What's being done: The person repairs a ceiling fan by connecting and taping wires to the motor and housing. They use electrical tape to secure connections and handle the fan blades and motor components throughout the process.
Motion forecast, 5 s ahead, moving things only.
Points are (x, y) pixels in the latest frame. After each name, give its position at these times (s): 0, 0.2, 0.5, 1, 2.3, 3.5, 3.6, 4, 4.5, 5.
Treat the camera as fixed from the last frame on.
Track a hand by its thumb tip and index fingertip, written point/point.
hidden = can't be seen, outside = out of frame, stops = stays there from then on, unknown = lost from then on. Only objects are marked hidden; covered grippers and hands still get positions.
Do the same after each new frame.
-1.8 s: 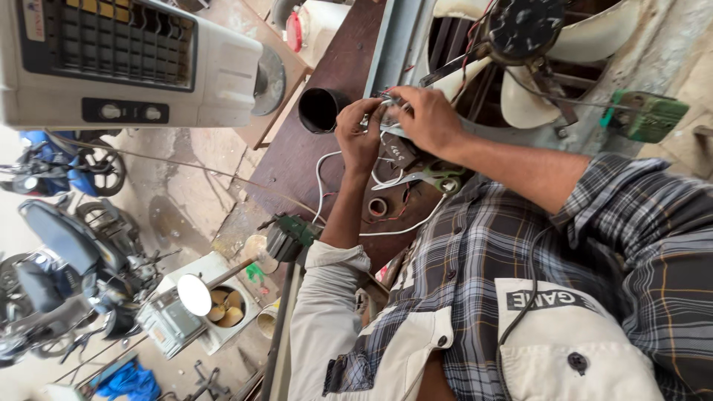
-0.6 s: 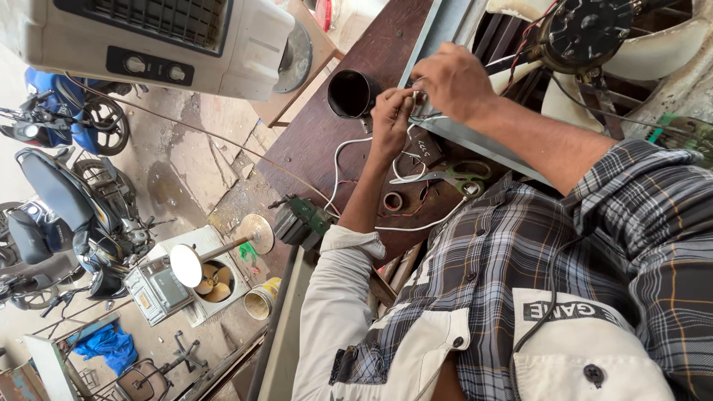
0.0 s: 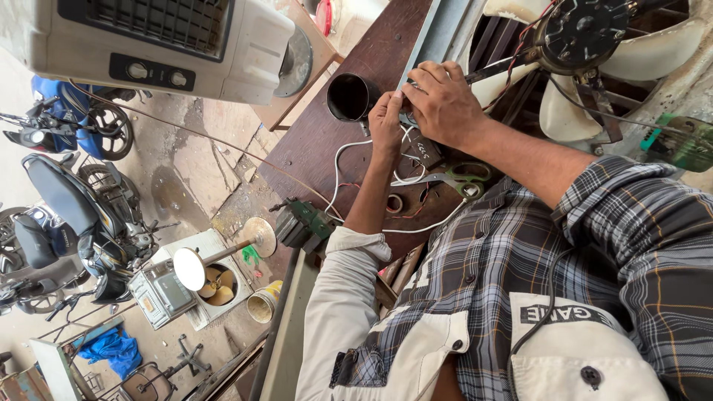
right hand: (414, 101)/(409, 88) (412, 100)/(409, 84) (412, 96)/(409, 84) (412, 97)/(409, 83) (416, 94)/(422, 95) (409, 95)/(417, 93) (410, 98)/(418, 90) (414, 96)/(414, 93) (419, 95)/(426, 102) (412, 101)/(425, 97)

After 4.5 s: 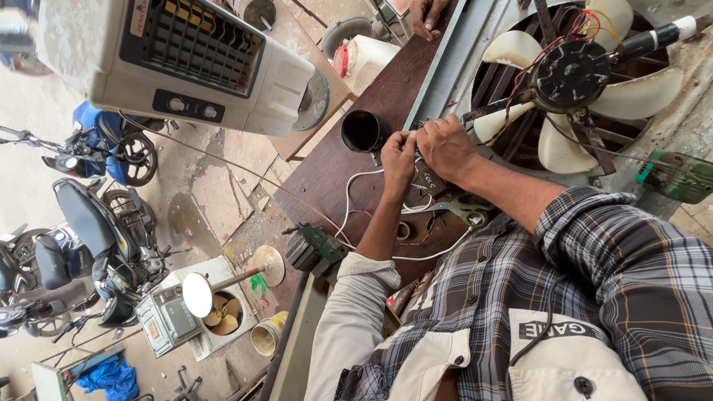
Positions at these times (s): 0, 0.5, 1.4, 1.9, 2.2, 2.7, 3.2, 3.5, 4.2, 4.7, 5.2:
white electrical cable: (416, 184) (412, 170) (416, 185) (419, 190) (417, 187) (411, 187) (413, 174) (413, 169) (413, 182) (413, 180) (420, 171)
left hand: (413, 133)/(416, 135) (413, 134)/(419, 132) (410, 138)/(413, 134) (428, 152)/(425, 124) (429, 147)/(427, 125) (426, 146)/(424, 128) (424, 134)/(420, 120) (410, 127)/(412, 120) (424, 130)/(427, 122) (422, 127)/(416, 116) (421, 129)/(419, 130)
right hand: (423, 135)/(430, 141) (417, 141)/(429, 137) (418, 141)/(430, 140) (424, 136)/(435, 130) (423, 138)/(436, 137) (424, 135)/(431, 130) (431, 133)/(432, 128) (423, 138)/(428, 141) (428, 131)/(431, 132) (420, 141)/(417, 116) (421, 139)/(423, 123)

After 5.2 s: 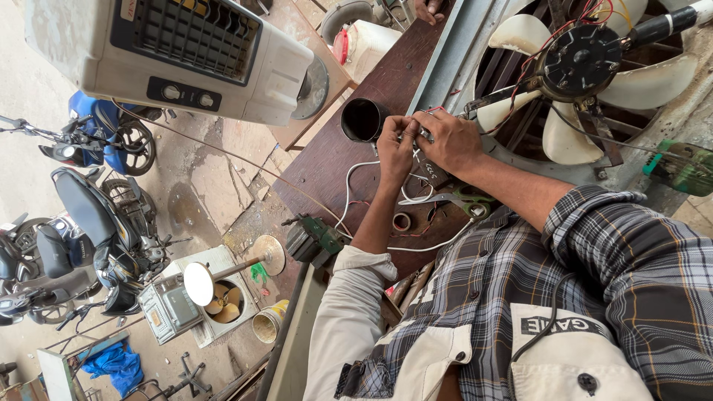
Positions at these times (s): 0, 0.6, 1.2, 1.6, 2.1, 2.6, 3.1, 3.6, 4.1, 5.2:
left hand: (414, 123)/(412, 124) (404, 122)/(402, 128) (410, 127)/(412, 130) (402, 130)/(409, 127) (402, 129)/(407, 134) (414, 141)/(414, 117) (409, 143)/(405, 127) (408, 143)/(406, 131) (406, 143)/(407, 129) (391, 130)/(387, 131)
right hand: (414, 134)/(417, 118) (411, 143)/(417, 124) (409, 134)/(413, 119) (409, 139)/(413, 127) (412, 132)/(411, 114) (420, 125)/(421, 127) (420, 133)/(426, 135) (420, 133)/(426, 137) (434, 132)/(441, 133) (438, 113)/(440, 112)

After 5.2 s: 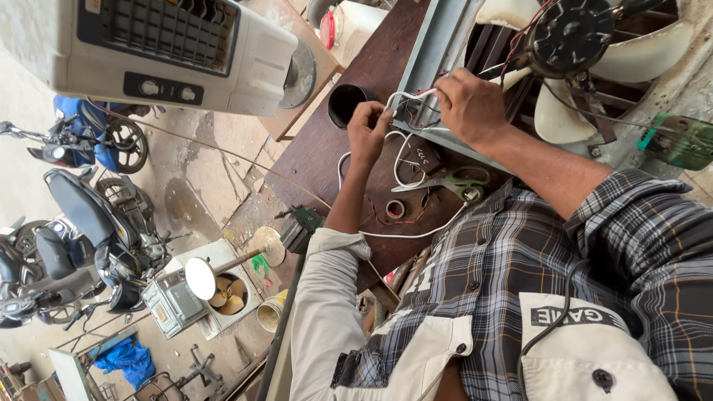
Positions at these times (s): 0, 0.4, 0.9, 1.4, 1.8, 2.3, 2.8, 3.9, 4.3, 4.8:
white electrical cable: (401, 150) (398, 151) (404, 156) (405, 157) (406, 157) (407, 155) (405, 154) (402, 155) (401, 169) (407, 165)
left hand: (389, 113)/(384, 114) (387, 103)/(396, 109) (408, 109)/(415, 111) (398, 107)/(405, 112) (406, 109)/(408, 110) (404, 106)/(410, 106) (398, 104)/(408, 106) (404, 112)/(408, 105) (411, 127)/(405, 92) (427, 117)/(422, 90)
right hand: (437, 93)/(440, 92) (422, 119)/(423, 123) (415, 99)/(415, 98) (419, 107)/(413, 86) (419, 107)/(425, 106) (417, 105)/(423, 97) (414, 106)/(423, 112) (414, 112)/(425, 112) (416, 105)/(423, 100) (419, 107)/(424, 109)

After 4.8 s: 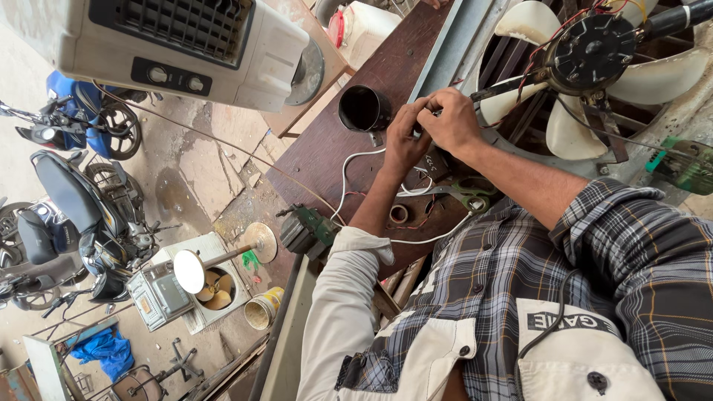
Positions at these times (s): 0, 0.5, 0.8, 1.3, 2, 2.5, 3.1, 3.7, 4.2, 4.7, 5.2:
white electrical cable: (409, 169) (412, 168) (413, 167) (415, 167) (413, 153) (410, 157) stops
left hand: (432, 123)/(428, 96) (427, 117)/(426, 96) (427, 116)/(426, 96) (424, 119)/(417, 91) (401, 99)/(413, 96) (418, 116)/(415, 100) (417, 117)/(416, 103) (417, 121)/(415, 107) (409, 111)/(409, 101) (416, 118)/(418, 106) (413, 114)/(413, 109)
right hand: (424, 112)/(429, 115) (423, 112)/(432, 113) (424, 119)/(433, 118) (416, 118)/(427, 112) (422, 118)/(421, 119) (428, 110)/(428, 107) (429, 110)/(429, 111) (438, 111)/(437, 109) (426, 107)/(435, 110) (424, 108)/(432, 103) (431, 121)/(434, 124)

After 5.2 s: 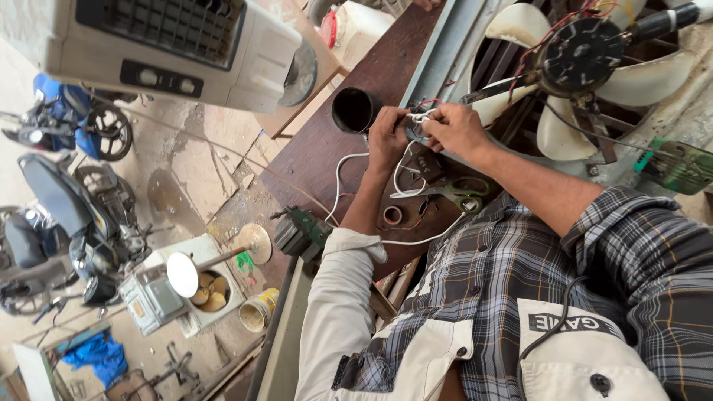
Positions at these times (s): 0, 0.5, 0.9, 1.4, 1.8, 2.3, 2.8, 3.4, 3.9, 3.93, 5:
white electrical cable: (401, 160) (401, 167) (401, 168) (402, 169) (410, 168) (408, 168) (407, 172) (401, 175) (394, 169) (394, 169) (398, 160)
left hand: (405, 118)/(406, 112) (407, 125)/(408, 115) (410, 128)/(409, 124) (410, 128)/(407, 126) (418, 122)/(418, 115) (414, 125)/(420, 118) (415, 124)/(417, 119) (411, 126)/(415, 117) (408, 132)/(417, 119) (407, 133)/(417, 118) (416, 120)/(419, 101)
right hand: (424, 124)/(427, 127) (413, 122)/(412, 114) (422, 115)/(429, 117) (428, 111)/(429, 108) (427, 126)/(425, 104) (432, 120)/(442, 120) (427, 122)/(440, 124) (434, 135)/(444, 132) (427, 133)/(432, 128) (426, 133)/(433, 129) (436, 129)/(442, 114)

